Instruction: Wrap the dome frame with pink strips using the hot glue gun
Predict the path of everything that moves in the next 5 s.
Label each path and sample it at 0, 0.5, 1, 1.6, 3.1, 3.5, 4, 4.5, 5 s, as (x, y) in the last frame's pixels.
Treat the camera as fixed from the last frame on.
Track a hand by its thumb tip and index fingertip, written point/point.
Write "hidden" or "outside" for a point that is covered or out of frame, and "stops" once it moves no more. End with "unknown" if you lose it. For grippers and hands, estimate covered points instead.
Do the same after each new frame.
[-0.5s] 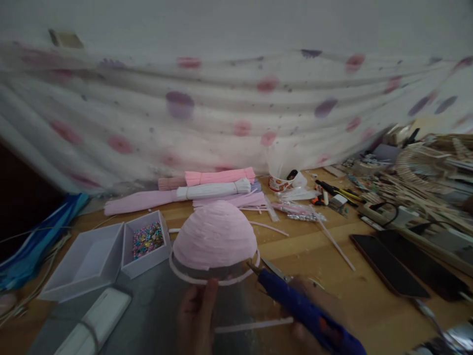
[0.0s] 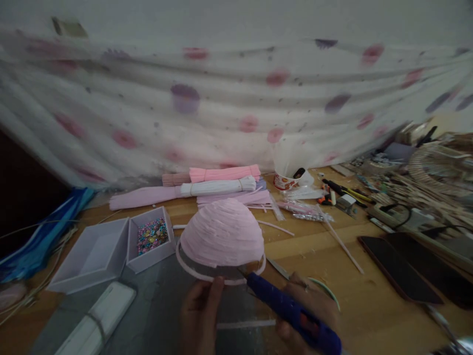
pink wrapped dome frame: (222, 239) (222, 239) (221, 238) (221, 238) (209, 231) (214, 237) stops
blue hot glue gun: (292, 311) (288, 308) (289, 312) (292, 317) (351, 268) stops
pink pipe cleaner strip: (248, 323) (248, 323) (248, 323) (248, 323) (242, 298) (243, 271) (246, 269) (248, 263) (249, 261)
left hand: (221, 275)/(220, 283) (223, 275)/(221, 282) (220, 277)/(221, 283) (219, 276)/(219, 280) (204, 267)/(200, 267) (214, 277)/(211, 278) (219, 276)/(217, 278) (220, 275)/(217, 279) (217, 278)/(215, 279)
right hand: (276, 326)/(283, 323) (273, 321)/(279, 318) (271, 326)/(277, 316) (272, 331)/(280, 323) (249, 326)/(249, 329) (250, 284)/(245, 285) (248, 271)/(246, 280) (248, 266)/(249, 276) (250, 263)/(251, 270)

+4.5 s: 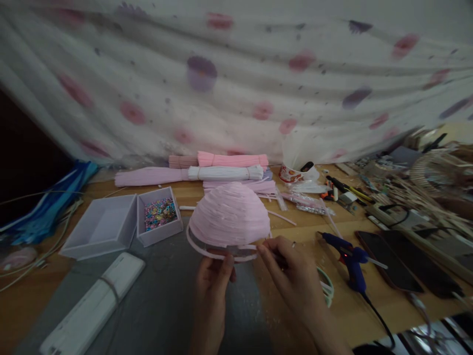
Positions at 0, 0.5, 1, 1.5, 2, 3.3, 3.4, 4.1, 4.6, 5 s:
pink wrapped dome frame: (228, 220) (227, 220) (226, 218) (227, 214) (232, 215) (241, 273) (241, 274) (239, 271) (237, 270) (236, 268)
pink pipe cleaner strip: (251, 247) (252, 245) (250, 240) (249, 235) (247, 240) (263, 222) (262, 222) (257, 211) (254, 209) (263, 220)
left hand: (235, 252)/(229, 256) (232, 254)/(227, 256) (223, 249)/(218, 249) (224, 242)/(218, 243) (229, 249)/(222, 244) (232, 234)/(240, 213) (233, 221)/(246, 198) (245, 210)/(246, 212) (239, 211)/(248, 202) (228, 206)/(241, 208)
right hand: (259, 246)/(259, 256) (261, 243)/(261, 250) (257, 238)/(257, 247) (257, 233)/(257, 240) (245, 241)/(250, 240) (260, 225)/(262, 230) (260, 223)/(262, 228) (259, 216)/(261, 221) (258, 216)/(261, 220) (273, 215)/(264, 225)

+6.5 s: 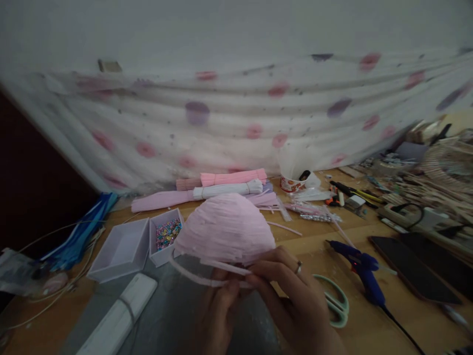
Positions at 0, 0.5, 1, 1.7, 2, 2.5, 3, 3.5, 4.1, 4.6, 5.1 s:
pink wrapped dome frame: (224, 235) (224, 246) (211, 247) (217, 240) (215, 237) (218, 237) stops
blue hot glue gun: (361, 265) (361, 265) (361, 265) (361, 265) (361, 265) (362, 263) (336, 297) (302, 283) (304, 281) (300, 279) (300, 278)
pink pipe cleaner strip: (236, 269) (242, 270) (225, 272) (233, 282) (251, 279) (252, 278) (245, 271) stops
left hand: (238, 271)/(243, 265) (230, 275)/(234, 268) (200, 274)/(208, 268) (220, 271)/(227, 273) (229, 266)/(231, 271) (237, 267)/(238, 271) (248, 266)/(246, 270) (259, 272)/(252, 271) (258, 272)/(257, 276) (258, 272)/(258, 273) (254, 272)/(258, 268)
right hand: (250, 274)/(247, 278) (249, 269)/(253, 275) (235, 274)/(234, 276) (241, 283)/(243, 285) (334, 273)/(359, 289) (343, 259)/(359, 279) (346, 325)/(319, 281) (286, 303)/(300, 300) (281, 304)/(300, 294) (276, 302)/(295, 290) (270, 309)/(296, 287)

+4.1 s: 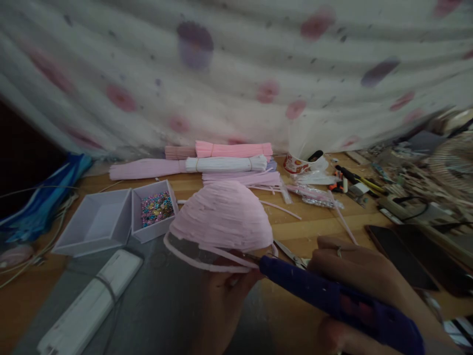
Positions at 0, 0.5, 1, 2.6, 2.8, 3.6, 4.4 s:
pink wrapped dome frame: (221, 223) (221, 223) (220, 222) (217, 223) (219, 223) (215, 224) (218, 208)
blue hot glue gun: (336, 298) (333, 297) (330, 294) (358, 244) stops
pink pipe cleaner strip: (248, 263) (246, 263) (246, 262) (258, 273) (255, 272) (241, 248) (240, 213)
left hand: (263, 267)/(262, 271) (265, 267)/(264, 269) (259, 266)/(265, 263) (251, 268)/(245, 264) (250, 268)/(245, 264) (239, 269)/(234, 267) (230, 238)/(227, 229)
right hand: (324, 352)/(320, 304) outside/(317, 302) (303, 354)/(322, 302) unknown

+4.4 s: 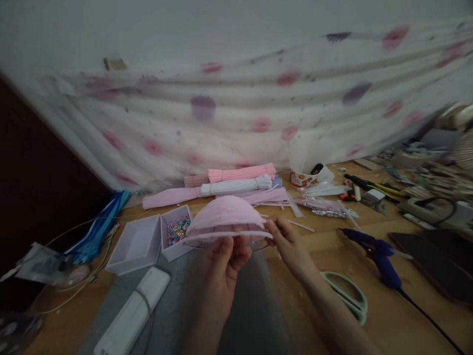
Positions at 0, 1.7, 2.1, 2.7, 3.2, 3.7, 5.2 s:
pink wrapped dome frame: (228, 221) hidden (252, 234) (242, 237) (234, 235) (230, 232) (241, 238)
blue hot glue gun: (375, 251) (375, 251) (375, 251) (375, 251) (375, 251) (375, 251) (405, 284)
pink pipe cleaner strip: (248, 226) hidden (272, 249) (240, 260) (232, 266) (227, 260) (236, 279)

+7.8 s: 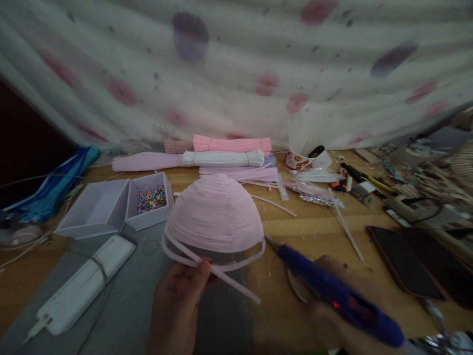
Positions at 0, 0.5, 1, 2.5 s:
blue hot glue gun: (336, 293) (352, 250) (356, 258) (356, 258)
pink pipe cleaner strip: (200, 260) (200, 257) (205, 258) (217, 253)
left hand: (213, 256)/(207, 257) (212, 254)/(206, 252) (218, 254)/(210, 244) (211, 259)/(203, 259)
right hand: (305, 281)/(306, 277) (349, 261)/(374, 276) (250, 287)/(245, 288) (256, 243)/(258, 248)

